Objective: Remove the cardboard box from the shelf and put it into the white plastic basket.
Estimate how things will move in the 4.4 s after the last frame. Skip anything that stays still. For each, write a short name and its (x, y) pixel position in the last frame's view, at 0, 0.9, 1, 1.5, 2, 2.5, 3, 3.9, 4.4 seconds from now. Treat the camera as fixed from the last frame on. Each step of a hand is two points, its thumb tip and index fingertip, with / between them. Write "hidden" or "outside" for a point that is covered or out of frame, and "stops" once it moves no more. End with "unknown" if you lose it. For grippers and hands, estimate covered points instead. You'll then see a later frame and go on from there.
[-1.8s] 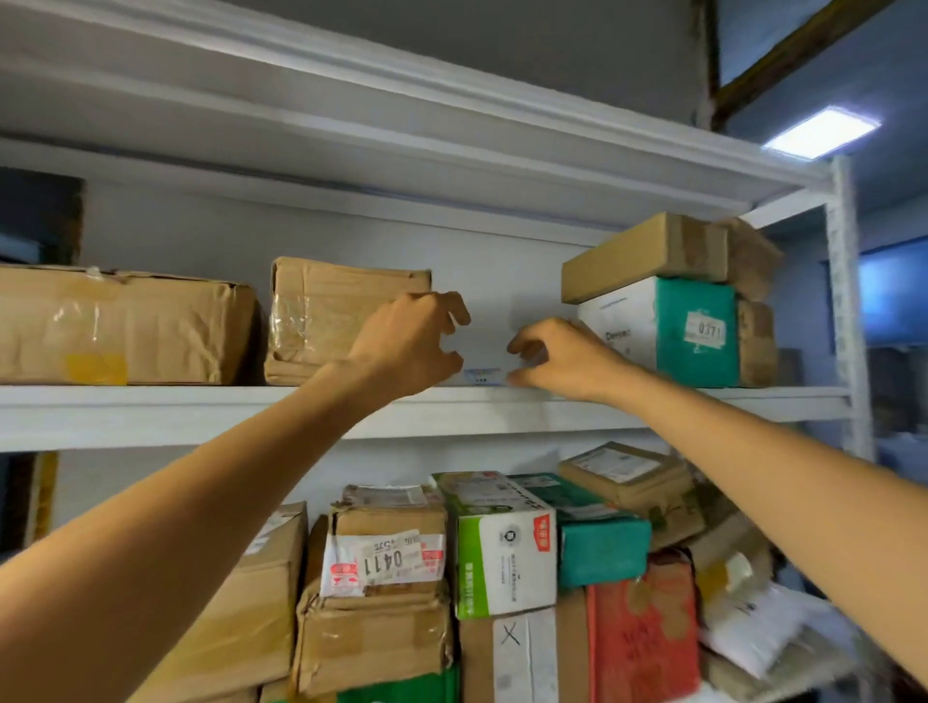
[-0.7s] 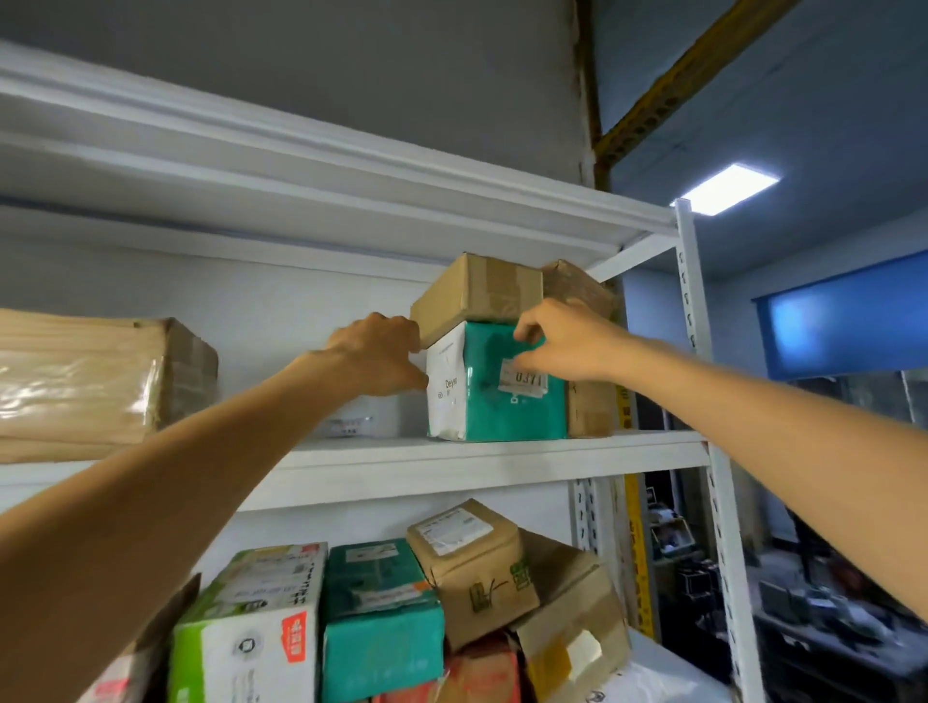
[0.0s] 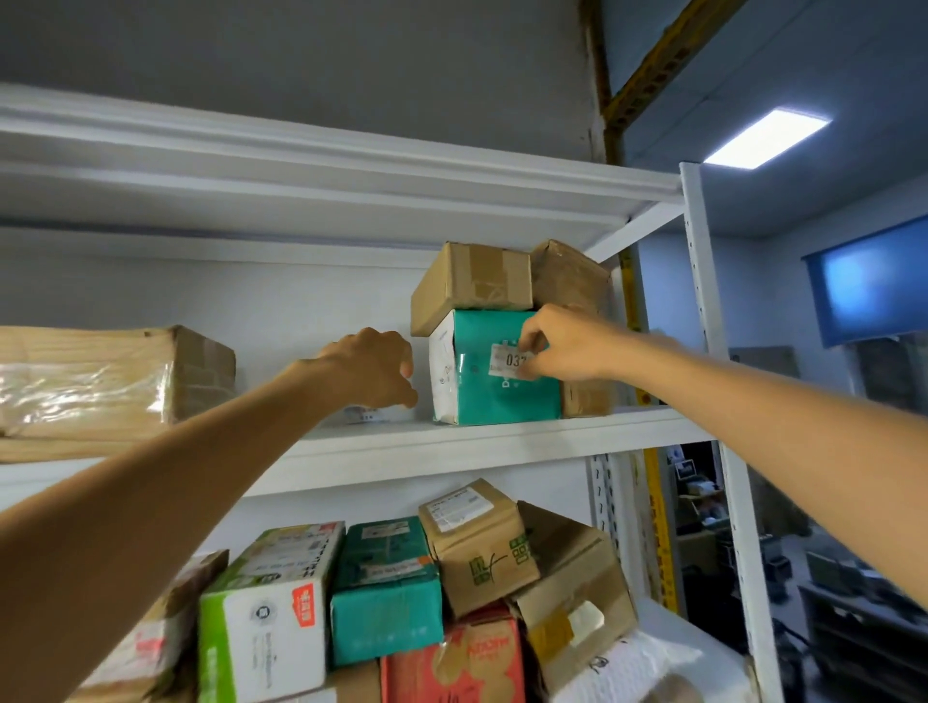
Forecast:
long brown cardboard box with white label: (471, 284) (471, 279) (468, 274) (470, 262) (514, 301) (783, 402) hidden hidden hidden
left hand: (418, 393)/(412, 372) (468, 263)/(461, 249) (470, 239)/(458, 256) (469, 328)/(434, 250) (499, 375)/(464, 285) (748, 510)/(683, 381) unknown
right hand: (510, 368)/(515, 360) (514, 295)/(523, 277) (515, 267)/(529, 263) (514, 316)/(539, 232) (554, 375)/(577, 263) (839, 520)/(903, 345) unknown

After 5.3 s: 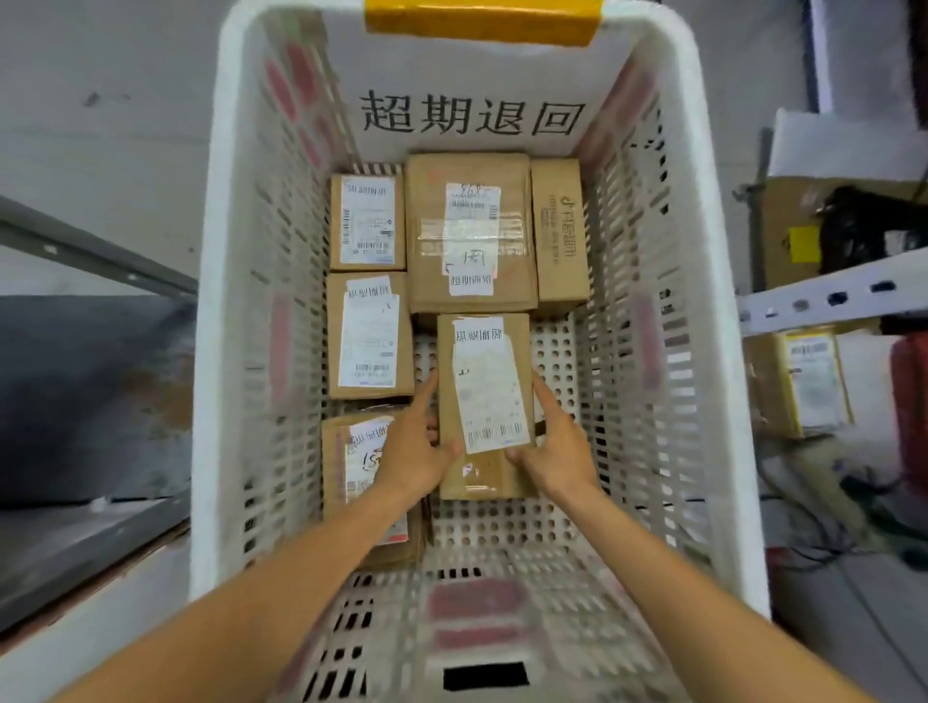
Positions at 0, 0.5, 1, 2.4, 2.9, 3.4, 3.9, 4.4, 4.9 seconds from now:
long brown cardboard box with white label: (486, 404) (458, 392) (461, 392) hidden hidden hidden hidden hidden hidden
left hand: (460, 444)/(435, 368) (431, 438)/(433, 378) (435, 434)/(432, 383) unknown
right hand: (506, 438)/(530, 367) (474, 417)/(501, 364) (473, 424)/(498, 362) unknown

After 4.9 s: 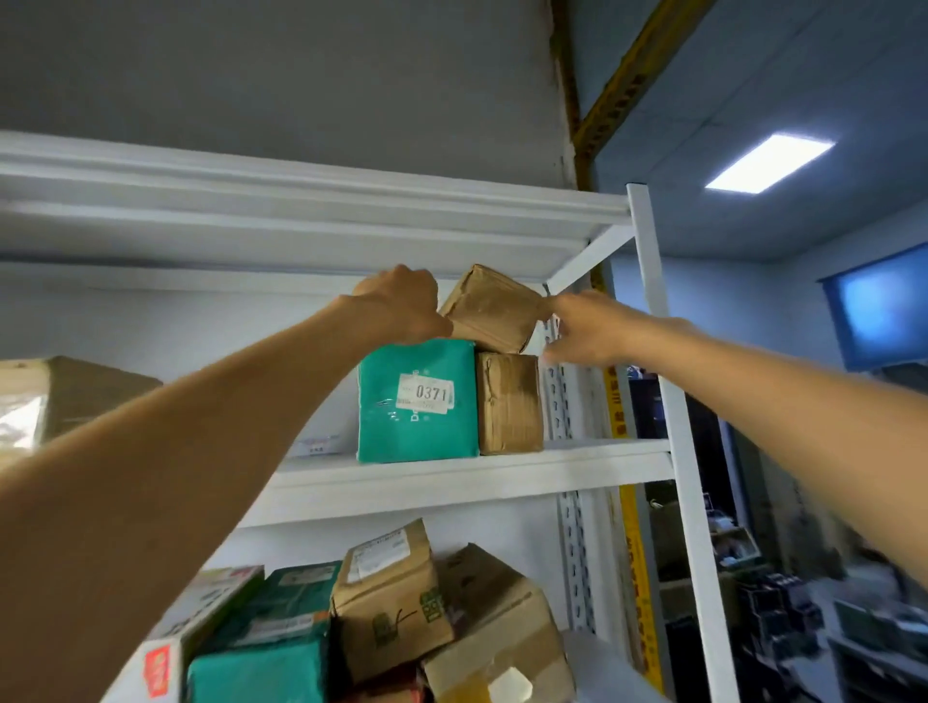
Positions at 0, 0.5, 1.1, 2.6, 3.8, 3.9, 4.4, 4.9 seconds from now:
small worn brown cardboard box: (493, 309) (493, 311) (488, 300) (535, 346) hidden hidden hidden hidden
left hand: (450, 324)/(429, 309) (486, 301)/(472, 261) (465, 286)/(456, 257) (529, 425)/(482, 338) unknown
right hand: (541, 354)/(536, 330) (525, 321)/(540, 315) (499, 303)/(528, 255) (561, 402)/(588, 297) unknown

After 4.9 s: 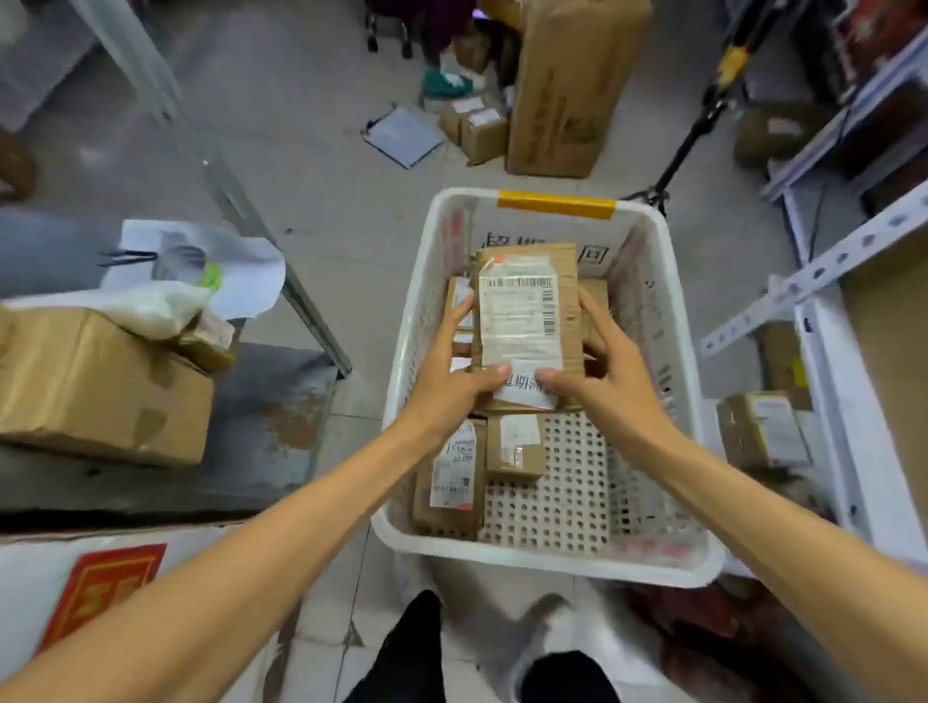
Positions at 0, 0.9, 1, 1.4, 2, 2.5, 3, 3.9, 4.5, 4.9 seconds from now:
small worn brown cardboard box: (528, 328) (560, 455) (549, 469) (518, 511) (529, 502) (535, 506) (535, 506) (535, 506) hidden hidden
left hand: (505, 368)/(478, 296) (522, 476)/(528, 461) (493, 452)/(496, 452) (475, 444)/(479, 437) (490, 459)/(497, 450) (478, 461)/(487, 455) (484, 355)/(492, 346) (170, 288)/(180, 250) unknown
right hand: (542, 377)/(568, 288) (552, 503)/(582, 443) (562, 521)/(571, 447) (541, 534)/(513, 470) (535, 489)/(532, 482) (499, 523)/(498, 503) (541, 403)/(541, 360) (385, 256)/(335, 99) unknown

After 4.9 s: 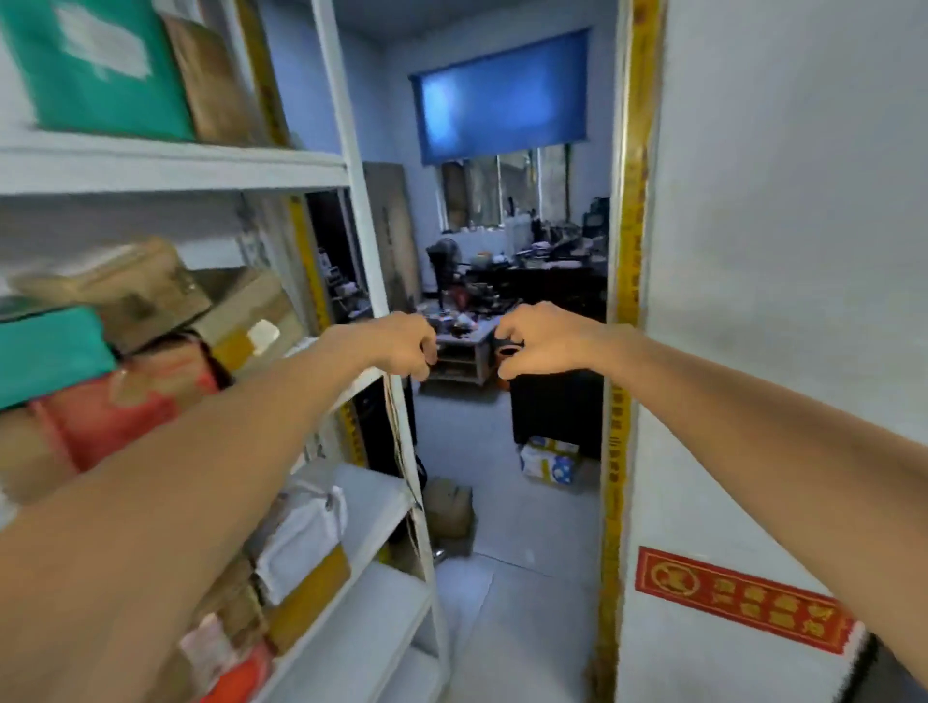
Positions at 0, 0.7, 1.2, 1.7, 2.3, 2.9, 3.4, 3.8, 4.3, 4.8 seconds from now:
teal and white cardboard box: (90, 61) (90, 61) (90, 61) (90, 61) (96, 36) (122, 47) (211, 219) (488, 331) outside outside
left hand: (427, 375)/(433, 364) (175, 313)/(180, 295) (4, 53)/outside outside outside (102, 127)/outside (193, 292)/(113, 173) (466, 383)/(421, 290) outside outside
right hand: (497, 373)/(504, 338) (263, 268)/(234, 228) (124, 55)/(105, 9) (155, 40)/outside outside (171, 115)/outside (261, 276)/(253, 148) (506, 377)/(542, 277) outside outside

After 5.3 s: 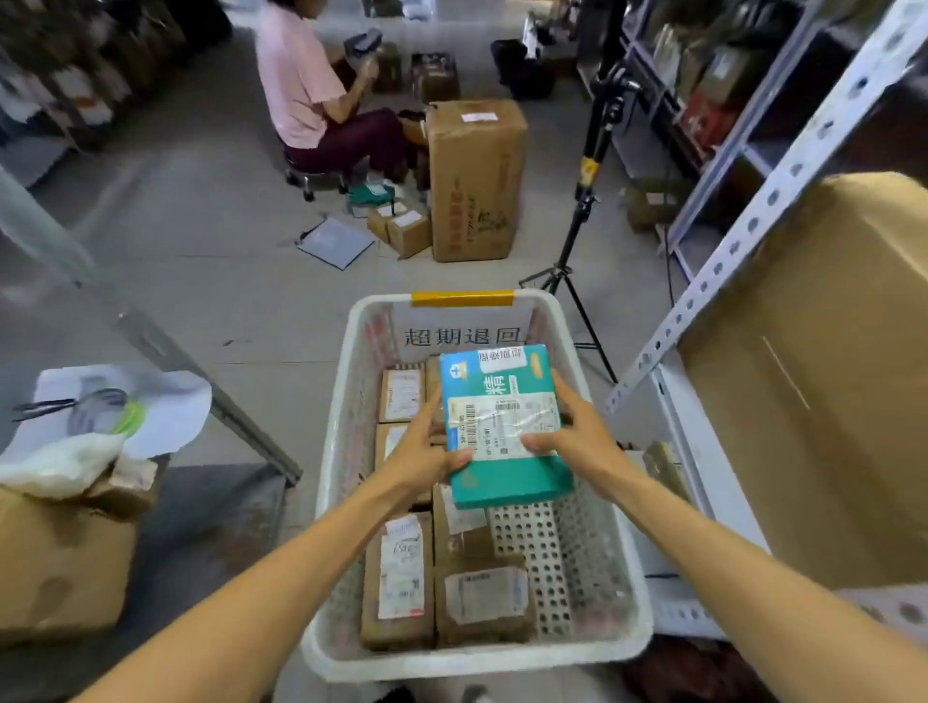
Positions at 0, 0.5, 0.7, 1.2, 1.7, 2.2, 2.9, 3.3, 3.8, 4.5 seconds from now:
teal and white cardboard box: (503, 423) (525, 480) (524, 485) (521, 487) (524, 481) (529, 486) (529, 486) hidden hidden hidden
left hand: (467, 456)/(452, 385) (501, 504)/(486, 452) (501, 504)/(486, 456) (499, 510)/(483, 459) (493, 497)/(493, 449) (491, 475)/(504, 448) (270, 459)/(259, 402) unknown
right hand: (527, 444)/(530, 374) (534, 485)/(552, 430) (531, 497)/(547, 448) (531, 499)/(540, 452) (527, 503)/(528, 466) (527, 466)/(526, 455) (364, 427)/(335, 367) unknown

